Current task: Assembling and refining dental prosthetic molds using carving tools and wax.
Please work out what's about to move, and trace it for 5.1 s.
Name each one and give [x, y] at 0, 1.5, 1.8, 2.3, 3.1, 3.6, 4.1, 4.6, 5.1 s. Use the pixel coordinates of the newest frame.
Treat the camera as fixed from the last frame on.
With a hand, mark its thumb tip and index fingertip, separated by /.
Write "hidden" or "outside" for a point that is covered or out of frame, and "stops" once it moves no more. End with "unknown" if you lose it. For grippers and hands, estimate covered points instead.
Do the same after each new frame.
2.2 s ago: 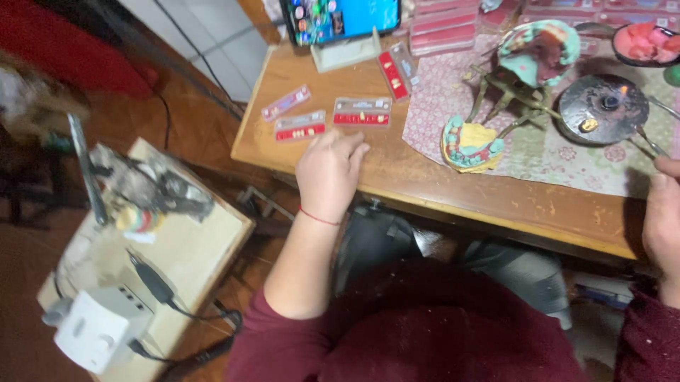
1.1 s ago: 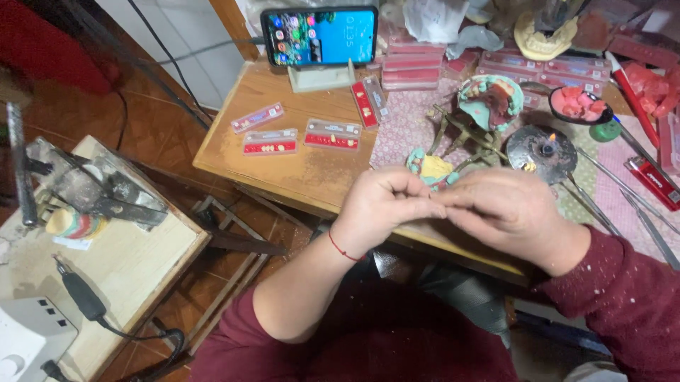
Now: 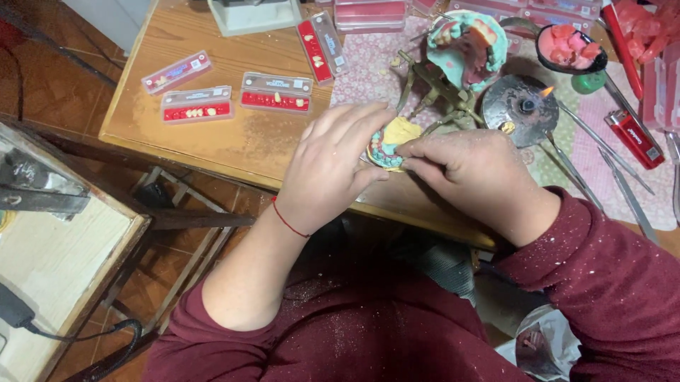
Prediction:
brass articulator with dental molds: [438, 90] [446, 90] [444, 89] [442, 90] [454, 91] [458, 91] [448, 89] [441, 92] [442, 94]

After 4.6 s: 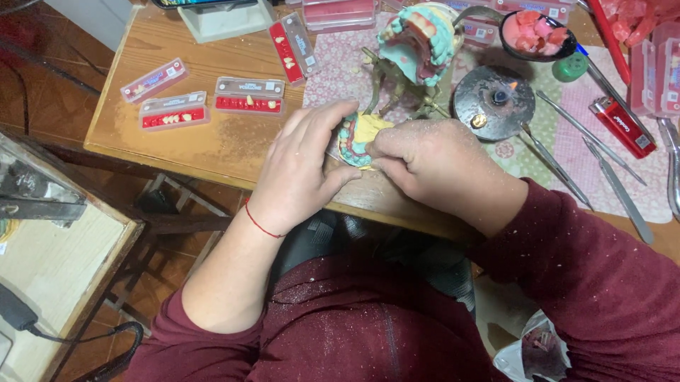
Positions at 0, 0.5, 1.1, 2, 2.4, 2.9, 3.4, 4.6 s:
brass articulator with dental molds: [395, 88] [396, 90] [397, 85] [395, 91] [397, 93] [397, 94] [382, 99] [382, 99]
left hand: [359, 176]/[350, 103] [360, 177]/[351, 104] [362, 176]/[351, 104] [362, 177]/[351, 100] [363, 178]/[349, 98] [360, 184]/[344, 102] [383, 191]/[356, 108] [135, 119]/[137, 107]
right hand: [378, 165]/[381, 160] [379, 163]/[378, 145] [380, 164]/[379, 152] [389, 162]/[390, 133] [392, 166]/[393, 135] [435, 170]/[443, 152] [530, 193]/[521, 193] [163, 188]/[150, 125]

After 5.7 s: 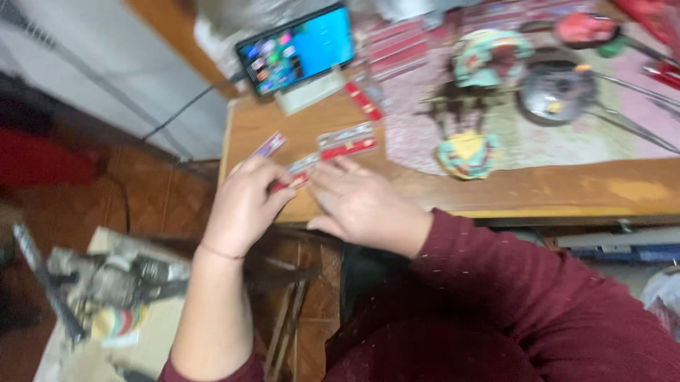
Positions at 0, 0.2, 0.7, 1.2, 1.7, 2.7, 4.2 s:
gray rotary handpiece with pink bur: [133, 372] [133, 372] [133, 372] [133, 372] [133, 372] [195, 378] outside
left hand: [292, 193]/[285, 183] [297, 197]/[288, 188] [310, 237]/[300, 233] [281, 332]/[270, 327] outside outside outside
right hand: [314, 226]/[314, 182] [316, 229]/[319, 184] [330, 244]/[322, 220] [292, 311]/[294, 317] [216, 359]/[190, 360] outside outside

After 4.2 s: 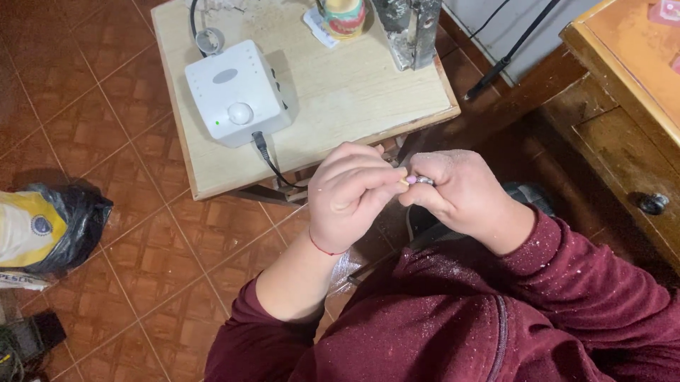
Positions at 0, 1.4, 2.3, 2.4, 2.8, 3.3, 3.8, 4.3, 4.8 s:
right hand: [396, 194]/[414, 190] [397, 190]/[418, 177] [397, 191]/[406, 191] [398, 191]/[407, 190] [400, 191]/[415, 184] [399, 198]/[413, 188] [399, 195]/[414, 187] [399, 197]/[416, 191] [401, 194]/[409, 195]

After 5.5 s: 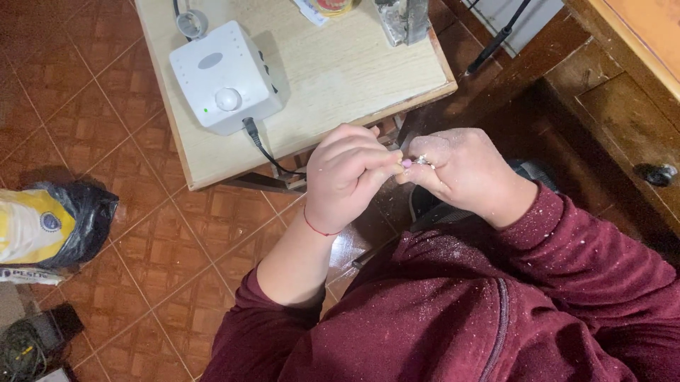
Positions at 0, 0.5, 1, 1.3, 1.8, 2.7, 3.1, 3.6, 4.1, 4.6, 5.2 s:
gray rotary handpiece with pink bur: [425, 163] [424, 164] [429, 167] [427, 166] [429, 166] [448, 163] [466, 153] [470, 156] [450, 168] stops
right hand: [397, 172]/[414, 168] [400, 172]/[414, 167] [398, 176]/[402, 179] [399, 175]/[408, 177] [400, 177]/[429, 169] [408, 175]/[421, 172] [411, 161]/[408, 163] [416, 162]/[407, 164] [398, 193]/[421, 170] [403, 188]/[426, 175] [403, 183]/[433, 167]

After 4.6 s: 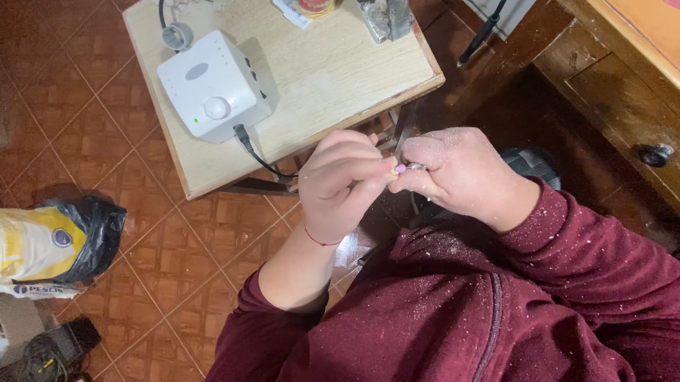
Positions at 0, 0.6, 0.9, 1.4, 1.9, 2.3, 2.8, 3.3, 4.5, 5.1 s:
gray rotary handpiece with pink bur: [420, 168] [422, 166] [420, 167] [439, 149] [458, 120] [491, 89] [453, 91] [274, 60] [345, 89] [345, 89]
left hand: [387, 173]/[390, 165] [388, 171]/[390, 164] [391, 169]/[393, 163] [383, 158]/[385, 144] [365, 139]/[364, 135] [275, 96]/[274, 96] [428, 196]/[433, 189] [295, 89]/[292, 87] outside outside
right hand: [390, 187]/[413, 171] [390, 181]/[420, 163] [388, 185]/[411, 168] [392, 163]/[390, 156] [436, 132]/[434, 128] [454, 111]/[484, 109] [399, 87]/[409, 78] [479, 124]/[451, 85] outside outside

